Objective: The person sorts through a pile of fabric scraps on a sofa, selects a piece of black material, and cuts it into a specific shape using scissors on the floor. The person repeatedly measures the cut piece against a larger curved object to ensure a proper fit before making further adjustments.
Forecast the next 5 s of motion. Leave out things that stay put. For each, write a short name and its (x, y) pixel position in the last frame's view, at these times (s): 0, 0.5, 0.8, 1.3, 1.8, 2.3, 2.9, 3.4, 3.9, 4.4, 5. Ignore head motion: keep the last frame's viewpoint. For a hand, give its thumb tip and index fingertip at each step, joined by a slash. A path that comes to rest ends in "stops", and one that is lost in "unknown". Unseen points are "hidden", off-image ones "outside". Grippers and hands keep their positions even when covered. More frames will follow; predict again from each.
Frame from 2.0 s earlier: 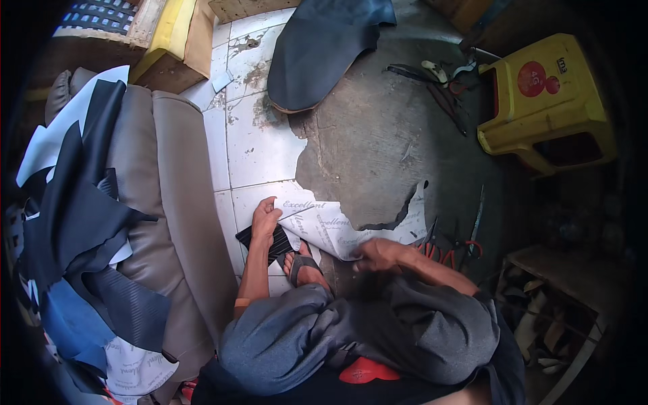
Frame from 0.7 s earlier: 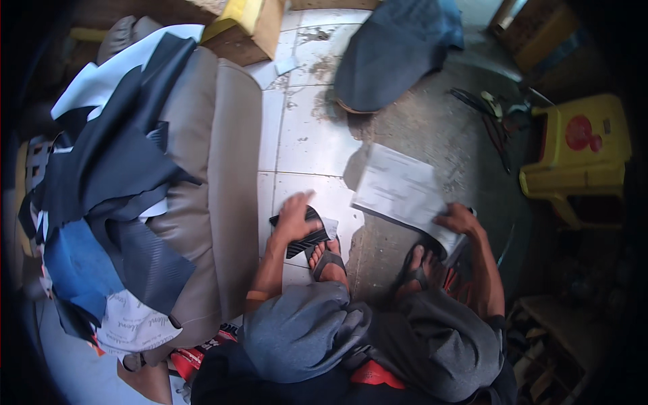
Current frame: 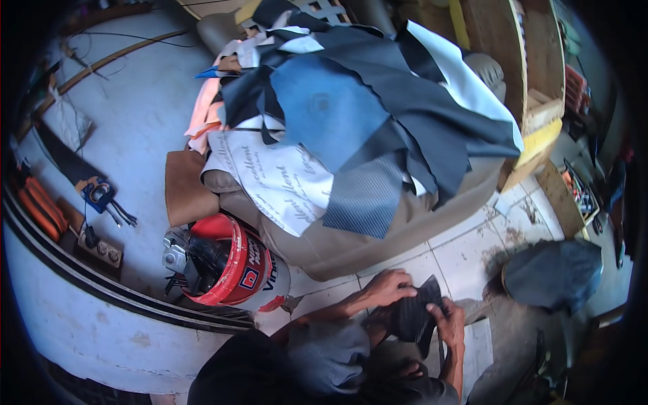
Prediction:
black ribbed vinyl panel: (415, 316) (421, 313) (414, 318) (427, 327) (424, 327) (422, 329) (422, 327) (424, 329) (431, 332) (426, 332) (424, 335)
blue vinyl scrap: (326, 109) (326, 109) (326, 109) (335, 73) (334, 39) (249, 94) (249, 94) (249, 94) (249, 94) (249, 94) hidden
long dark vinyl scrap with pale backing: (420, 106) (420, 106) (420, 106) (407, 84) (391, 65) (384, 47) (266, 54) (278, 45) (278, 45) (278, 45) hidden
black carbon-weave vinyl scrap: (364, 200) (364, 200) (364, 200) (364, 200) (364, 200) (364, 200) (364, 200) (405, 191) (425, 200) (413, 215) hidden
large black vinyl sheet with white printed backing: (468, 96) (468, 96) (468, 96) (468, 96) (468, 96) (468, 96) (468, 96) (434, 110) (415, 120) (411, 125) (428, 50)
left hand: (414, 294)/(408, 288) (363, 263)/(363, 259) (304, 121)/(282, 99) (336, 6)/(333, 9) (397, 85)/(390, 39) (348, 13)/(344, 11) (204, 69)/(203, 68) (404, 154)/(404, 126) (376, 239)/(393, 209) (368, 207)/(386, 203) (266, 35)/(263, 33)
right hand: (431, 307)/(436, 310) (449, 320)/(450, 315) (435, 325)/(435, 324) (450, 332)/(450, 333) (450, 332)/(449, 335) (450, 340)/(449, 343) (450, 336)/(449, 339) (450, 339)/(450, 338) (454, 342)/(455, 342) (453, 341)/(452, 340) (452, 349)/(452, 353)

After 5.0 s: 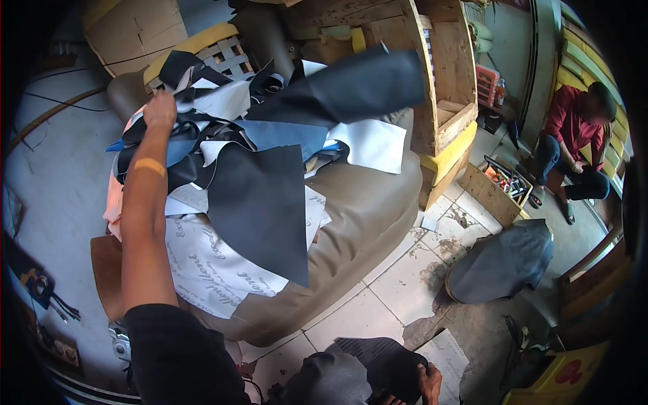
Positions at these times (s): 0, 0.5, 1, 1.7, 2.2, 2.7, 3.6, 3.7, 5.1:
large black vinyl sheet with white printed backing: (329, 93) (355, 154) (263, 57) (234, 96) (234, 96) hidden hidden hidden hidden
curved white-backed vinyl offcut: (370, 142) (370, 142) (370, 142) (355, 131) (319, 61) (224, 123) (278, 158) stops
rounded black vinyl piece: (263, 208) (263, 208) (263, 208) (263, 208) (263, 208) (263, 208) (263, 208) (263, 208) (366, 63)
left hand: (168, 100)/(166, 97) (263, 157)/(268, 100) (216, 57)/(205, 63) (299, 116)/(315, 94) (228, 18)/(216, 25) (134, 95)/(131, 100) (336, 18)/(336, 20) (345, 14)/(345, 18) (365, 3)/outside

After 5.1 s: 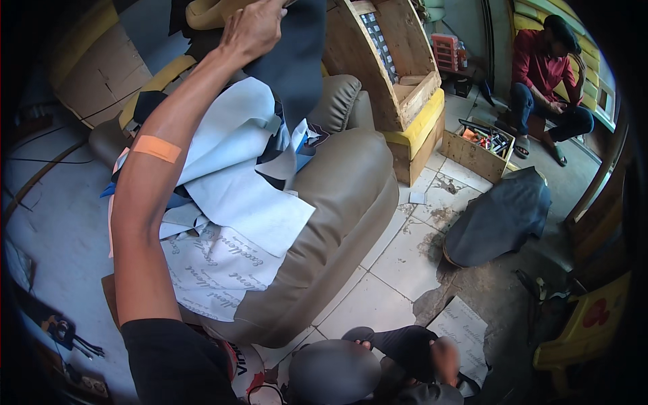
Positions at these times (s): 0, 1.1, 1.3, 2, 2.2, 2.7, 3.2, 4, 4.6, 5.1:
black ribbed vinyl panel: (405, 347) (415, 342) (450, 336) (436, 352) (430, 358) (393, 391) hidden hidden hidden hidden
rounded black vinyl piece: (294, 66) (257, 161) hidden hidden hidden hidden hidden hidden hidden hidden
left hand: (283, 13)/(280, 6) (337, 304)/(350, 283) (405, 359)/(445, 322) (446, 331)/(459, 323) (446, 328)/(460, 317) (371, 326)/(382, 310) (412, 335)/(423, 291) unknown
right hand: (434, 344)/(435, 344) (433, 339)/(432, 340) (455, 332)/(454, 326) (460, 317)/(461, 316) (458, 307)/(458, 303) unknown

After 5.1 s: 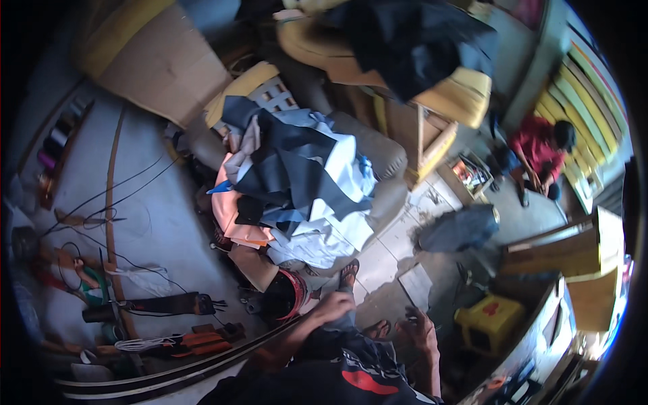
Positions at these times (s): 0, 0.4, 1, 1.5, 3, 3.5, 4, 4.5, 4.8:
black ribbed vinyl panel: (407, 344) (369, 265) (370, 283) (402, 308) (359, 237) (368, 257) (369, 264) (370, 265) (356, 258)
brown vinyl scrap: hidden hidden (289, 145) (306, 143) stops
black vinyl scrap with plain grey backing: hidden hidden hidden hidden hidden (296, 183) (304, 188) (312, 188) (278, 144)
left hand: (348, 308)/(348, 309) (286, 199)/(283, 194) (327, 153)/(323, 150) (324, 180)/(322, 173) (293, 209)/(291, 210) (337, 189)/(331, 182) (336, 205)/(338, 198) (283, 163)/(279, 161) (244, 100)/(243, 98)
right hand: (395, 331)/(400, 315) (382, 270)/(391, 274) (379, 286)/(387, 288) (399, 302)/(407, 303) (361, 234)/(373, 243) (366, 262)/(383, 266) (371, 265)/(382, 267) (372, 269)/(381, 270) (362, 269)/(371, 272)

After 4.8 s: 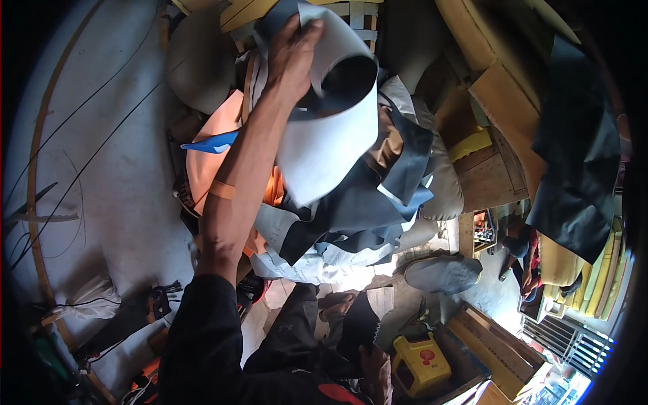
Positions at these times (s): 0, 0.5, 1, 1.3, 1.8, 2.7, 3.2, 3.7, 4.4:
black ribbed vinyl panel: (359, 324) (357, 329) (351, 339) (341, 333) (357, 336) hidden hidden hidden hidden
black vinyl scrap with plain grey backing: (329, 116) (327, 78) (327, 78) (327, 78) (327, 78) (327, 78) (327, 78) (327, 78) hidden
dark blue-black vinyl strip: hidden hidden (302, 214) (227, 229) (307, 293) (352, 316) (387, 137) (412, 231) hidden
tapered black vinyl piece with white backing: hidden hidden hidden hidden hidden (200, 178) (99, 302) (376, 372) (390, 360)
left hand: (325, 26)/(321, 18) (322, 220)/(312, 203) (251, 237)/(255, 242) (191, 251)/(202, 249) (322, 334)/(309, 337) (151, 165)/(163, 146) (32, 263)/(37, 234) (400, 334)/(395, 338) (387, 294)/(391, 292)
right hand: (362, 347)/(367, 346) (359, 345)/(363, 343) (355, 351)/(359, 353) (348, 350)/(351, 349) (347, 351)/(370, 328) (350, 343)/(358, 347) (366, 187)/(396, 157) (395, 384)/(388, 383) (389, 371)/(389, 370)

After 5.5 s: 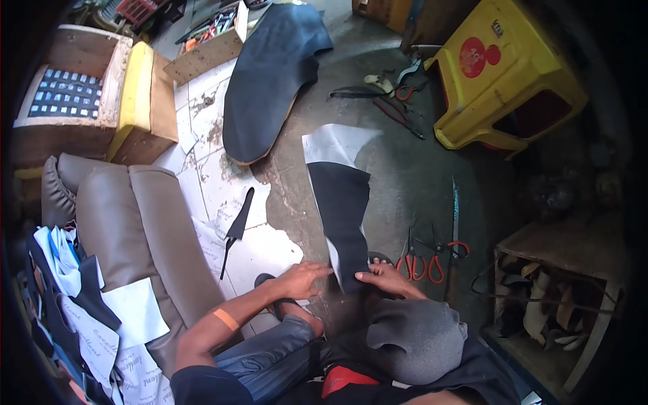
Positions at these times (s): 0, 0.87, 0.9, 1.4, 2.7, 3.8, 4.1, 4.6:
tapered black vinyl piece with white backing: (340, 202) (360, 213) (356, 211) (354, 210) (348, 204) (407, 205) (355, 202) (362, 197)
left hand: (324, 287)/(335, 266) (310, 193)/(303, 191) (304, 190)/(298, 188) (304, 187)/(296, 184) (411, 283)/(413, 247) (436, 234)/(451, 206) (274, 161)/(284, 150) (291, 201)/(290, 199)
right hand: (362, 279)/(364, 271) (427, 253)/(432, 251) (425, 253)/(430, 250) (423, 251)/(427, 247) (423, 256)/(432, 242) (447, 253)/(424, 179) (410, 234)/(402, 216) (421, 163)/(427, 146)

